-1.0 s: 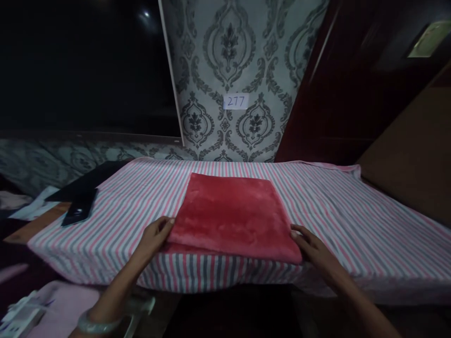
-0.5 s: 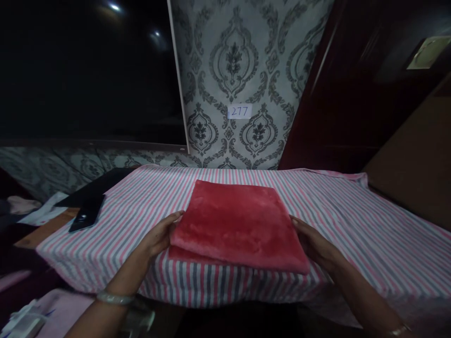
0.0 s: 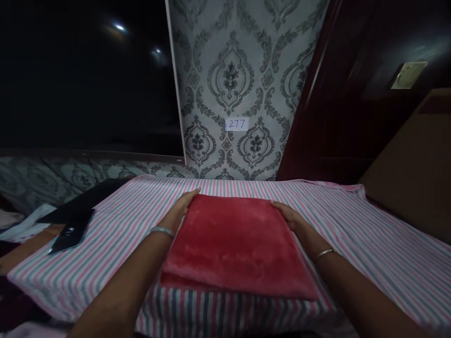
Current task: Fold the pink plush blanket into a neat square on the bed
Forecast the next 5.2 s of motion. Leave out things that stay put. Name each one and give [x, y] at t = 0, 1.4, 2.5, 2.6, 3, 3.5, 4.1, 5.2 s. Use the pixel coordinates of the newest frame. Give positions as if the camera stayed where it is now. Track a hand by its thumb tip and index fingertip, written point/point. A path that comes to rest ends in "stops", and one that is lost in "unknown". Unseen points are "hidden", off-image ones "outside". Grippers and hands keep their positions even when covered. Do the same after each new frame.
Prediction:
left hand: [203, 191]/[204, 196] [199, 230]/[186, 214] [231, 208]/[226, 195] [229, 214]/[224, 201] [228, 213]/[222, 200] [214, 205]/[210, 196] [191, 219]/[195, 212] [197, 208]/[199, 206]
right hand: [267, 202]/[266, 206] [277, 228]/[278, 212] [241, 203]/[243, 194] [241, 209]/[243, 200] [242, 212]/[243, 202] [242, 211]/[243, 202] [193, 211]/[198, 200] [206, 202]/[205, 198]

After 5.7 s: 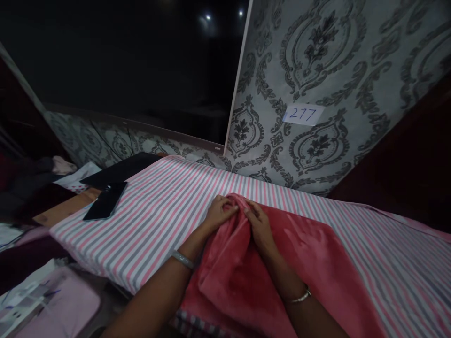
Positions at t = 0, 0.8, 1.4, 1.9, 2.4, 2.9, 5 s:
pink plush blanket: [276, 268] [276, 266] [277, 274] [291, 286] [289, 275] stops
left hand: [233, 205]/[233, 206] [232, 204]/[229, 214] [235, 207]/[230, 215] [236, 263]/[233, 256] [230, 240]/[226, 218] [252, 211]/[242, 195] [250, 211]/[242, 198]
right hand: [245, 207]/[243, 199] [238, 214]/[235, 200] [240, 211]/[237, 199] [237, 208]/[236, 198] [234, 211]/[233, 197] [304, 222]/[304, 214] unknown

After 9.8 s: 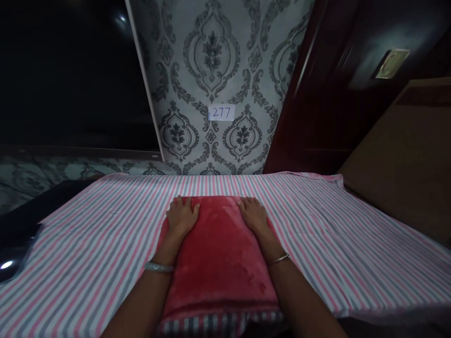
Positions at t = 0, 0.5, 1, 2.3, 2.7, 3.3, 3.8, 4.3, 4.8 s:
left hand: [197, 205]/[190, 199] [197, 204]/[190, 200] [197, 204]/[190, 199] [209, 255]/[204, 229] [209, 254]/[205, 228] [212, 305]/[211, 262] [202, 301]/[206, 267] [173, 298]/[182, 272] [189, 221]/[187, 204]
right hand: [240, 202]/[240, 199] [240, 202]/[240, 199] [240, 201]/[241, 197] [226, 253]/[225, 229] [227, 253]/[226, 230] [249, 285]/[243, 257] [257, 299]/[252, 266] [282, 288]/[268, 264] [204, 214]/[203, 200]

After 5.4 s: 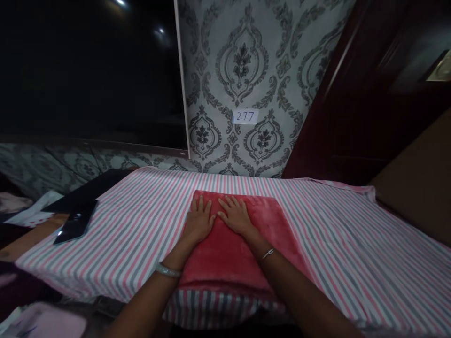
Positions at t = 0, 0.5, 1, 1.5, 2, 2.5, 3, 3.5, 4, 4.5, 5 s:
pink plush blanket: [238, 239] [238, 239] [238, 239] [238, 239] [238, 239] [238, 239] [240, 235] [250, 252] [236, 242] [241, 243] [241, 243]
left hand: [213, 215]/[210, 201] [213, 221]/[212, 204] [219, 258]/[225, 238] [203, 266]/[212, 244] [202, 272]/[208, 247] [174, 272]/[191, 255] [174, 254]/[186, 239] [197, 168]/[197, 166] [224, 195]/[220, 187] [228, 204]/[223, 196] [227, 201]/[223, 192]
right hand: [218, 212]/[219, 200] [226, 261]/[223, 237] [231, 264]/[232, 238] [264, 281]/[260, 252] [271, 291]/[272, 259] [304, 292]/[294, 262] [312, 262]/[302, 241] [319, 181]/[315, 174] [259, 199]/[258, 189] [254, 207]/[254, 199] [253, 205]/[253, 196]

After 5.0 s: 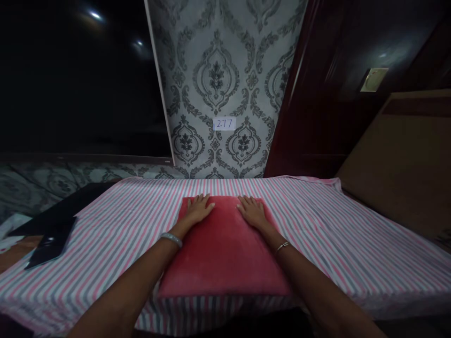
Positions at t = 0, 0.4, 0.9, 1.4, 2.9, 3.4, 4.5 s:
left hand: [213, 204]/[209, 196] [219, 213]/[215, 203] [218, 221]/[214, 207] [218, 252]/[216, 231] [228, 275]/[230, 248] [225, 276]/[229, 250] [199, 202]/[196, 196]
right hand: [237, 204]/[237, 196] [223, 213]/[221, 203] [229, 226]/[227, 211] [241, 255]/[237, 235] [245, 267]/[238, 246] [245, 268]/[238, 247] [251, 201]/[252, 197]

